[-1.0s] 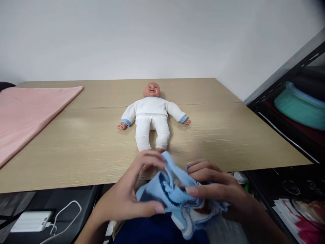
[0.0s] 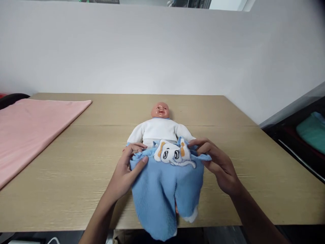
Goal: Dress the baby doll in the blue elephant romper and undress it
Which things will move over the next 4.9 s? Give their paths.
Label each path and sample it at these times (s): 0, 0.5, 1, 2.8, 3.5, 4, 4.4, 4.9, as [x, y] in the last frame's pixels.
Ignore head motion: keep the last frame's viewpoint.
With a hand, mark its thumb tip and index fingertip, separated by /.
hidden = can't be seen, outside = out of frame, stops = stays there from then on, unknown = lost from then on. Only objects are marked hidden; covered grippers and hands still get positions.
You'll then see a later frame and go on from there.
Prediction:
blue elephant romper: [168, 178] [164, 183] [165, 186] [163, 189] [160, 206] [158, 204] [156, 188] [155, 178]
left hand: [146, 155]/[142, 155] [154, 167]/[148, 155] [156, 164]/[152, 161] [143, 178]/[152, 179] [149, 203]/[149, 190] [145, 204]/[148, 188] [142, 191]/[143, 178] [136, 188]/[137, 183]
right hand: [201, 158]/[198, 161] [173, 175]/[165, 146] [167, 177]/[166, 161] [162, 163]/[154, 162] [164, 198]/[159, 192] [161, 206]/[157, 199] [158, 195]/[156, 185] [157, 191]/[148, 173]

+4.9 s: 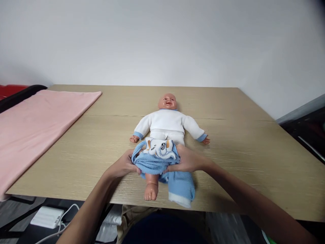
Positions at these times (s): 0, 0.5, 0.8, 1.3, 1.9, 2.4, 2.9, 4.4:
blue elephant romper: [161, 165] [163, 161] [169, 163] [174, 171] [180, 166] [181, 176] [180, 172] [182, 179]
left hand: [144, 171]/[144, 168] [141, 149]/[146, 146] [144, 144]/[145, 147] [175, 155]/[173, 152] [174, 158]/[177, 156] [172, 181]/[172, 168] [179, 161]/[182, 154] [176, 171]/[182, 156]
right hand: [164, 176]/[155, 159] [172, 156]/[166, 148] [187, 153]/[184, 147] [189, 179]/[184, 169] [189, 159]/[180, 157] [190, 183]/[183, 178] [195, 204]/[193, 190] [184, 188]/[185, 176]

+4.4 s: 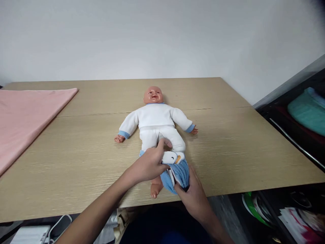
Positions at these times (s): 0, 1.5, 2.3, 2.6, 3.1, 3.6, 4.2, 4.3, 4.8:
baby doll in white clothes: [156, 128] [156, 128] [156, 128] [156, 128] [157, 124] [157, 125] [158, 127] [158, 126] [156, 121]
blue elephant romper: [174, 172] [170, 161] [160, 146] [160, 141] [159, 133] [159, 135] [160, 136] [160, 136] [157, 131]
left hand: [167, 165]/[172, 150] [171, 157]/[163, 153] [142, 136]/[140, 138] [143, 127]/[139, 128] [146, 120]/[148, 121] [135, 126]/[136, 130] [139, 123]/[140, 125] [139, 121]/[138, 124] [142, 113]/[141, 115]
right hand: [176, 180]/[176, 169] [183, 166]/[183, 158] [172, 131]/[172, 132] [173, 126]/[174, 126] [168, 117]/[168, 121] [178, 124]/[173, 127] [178, 122]/[176, 127] [174, 124]/[177, 124] [167, 112]/[168, 117]

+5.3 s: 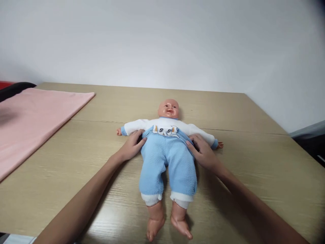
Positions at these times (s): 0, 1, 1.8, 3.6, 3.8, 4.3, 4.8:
left hand: [149, 138]/[146, 140] [144, 131]/[143, 132] [141, 131]/[141, 131] [146, 121]/[143, 122] [146, 120]/[144, 122] [153, 121]/[154, 122] [151, 135]/[151, 125]
right hand: [185, 141]/[187, 145] [199, 135]/[200, 131] [139, 130]/[136, 130] [150, 120]/[152, 118] [150, 119]/[152, 119] [155, 120]/[158, 116] [161, 121]/[164, 118]

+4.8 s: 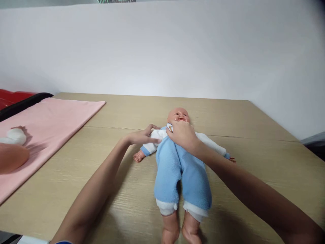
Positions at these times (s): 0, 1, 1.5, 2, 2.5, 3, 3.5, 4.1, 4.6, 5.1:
blue elephant romper: [180, 163] [182, 159] [182, 159] [182, 159] [182, 157] [182, 160] [183, 158] [182, 162] stops
left hand: [160, 141]/[159, 132] [160, 132]/[162, 132] unknown
right hand: [169, 128]/[172, 125] [184, 137]/[185, 140] [185, 138]/[186, 140] [195, 142]/[196, 145] [218, 154]/[217, 142] [222, 139]/[230, 129] [202, 142]/[199, 135] [207, 135]/[204, 137] [199, 128]/[197, 132] [191, 132]/[191, 124]

